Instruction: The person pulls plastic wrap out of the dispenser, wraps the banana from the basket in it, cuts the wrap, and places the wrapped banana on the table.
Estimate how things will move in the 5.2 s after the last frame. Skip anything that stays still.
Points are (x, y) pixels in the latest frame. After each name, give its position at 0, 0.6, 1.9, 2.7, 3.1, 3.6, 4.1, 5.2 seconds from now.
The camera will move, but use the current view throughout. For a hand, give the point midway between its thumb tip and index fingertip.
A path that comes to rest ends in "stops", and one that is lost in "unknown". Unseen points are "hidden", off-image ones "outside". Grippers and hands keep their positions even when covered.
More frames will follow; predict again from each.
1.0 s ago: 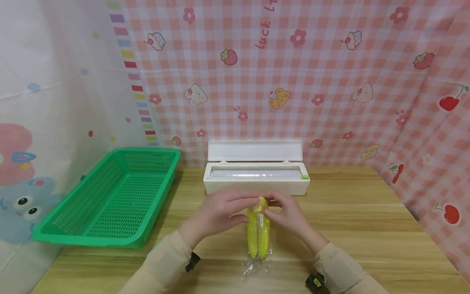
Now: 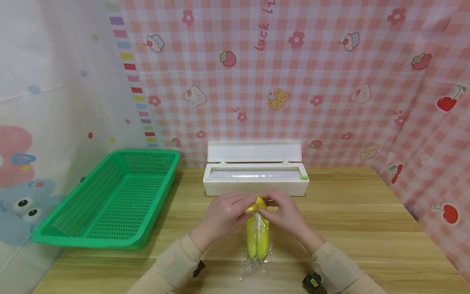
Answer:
plastic-wrapped yellow bananas: (257, 228) (257, 213) (254, 190) (255, 204) (256, 210) (256, 211) (247, 208) (252, 219)
left hand: (254, 203) (245, 190) (231, 180) (244, 199) (252, 207) (253, 207) (249, 201) (246, 199)
right hand: (256, 202) (259, 192) (262, 202) (265, 207) (261, 210) (259, 211) (260, 201) (262, 221)

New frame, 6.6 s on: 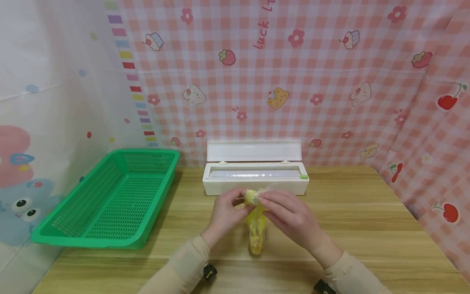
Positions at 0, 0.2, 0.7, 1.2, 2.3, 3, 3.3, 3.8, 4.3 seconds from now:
plastic-wrapped yellow bananas: (256, 219) (255, 217) (255, 215) (253, 216) (253, 217) (253, 218) (254, 217) (257, 214) (260, 204)
left hand: (252, 197) (251, 196) (251, 195) (250, 196) (252, 197) (251, 198) (252, 199) (247, 196) (244, 192)

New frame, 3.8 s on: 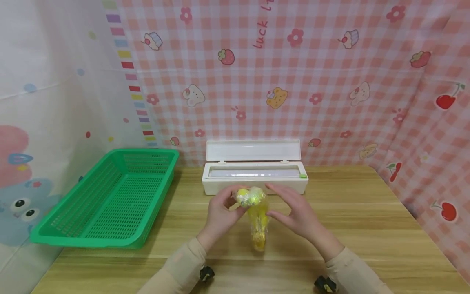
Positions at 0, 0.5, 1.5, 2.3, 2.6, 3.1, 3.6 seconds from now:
plastic-wrapped yellow bananas: (256, 213) (260, 204) (267, 193) (263, 200) (262, 204) (259, 209) (259, 210)
left hand: (247, 195) (243, 191) (238, 191) (238, 205) (237, 210) (235, 216) (234, 216)
right hand: (264, 197) (264, 198) (276, 199) (272, 203) (270, 205) stops

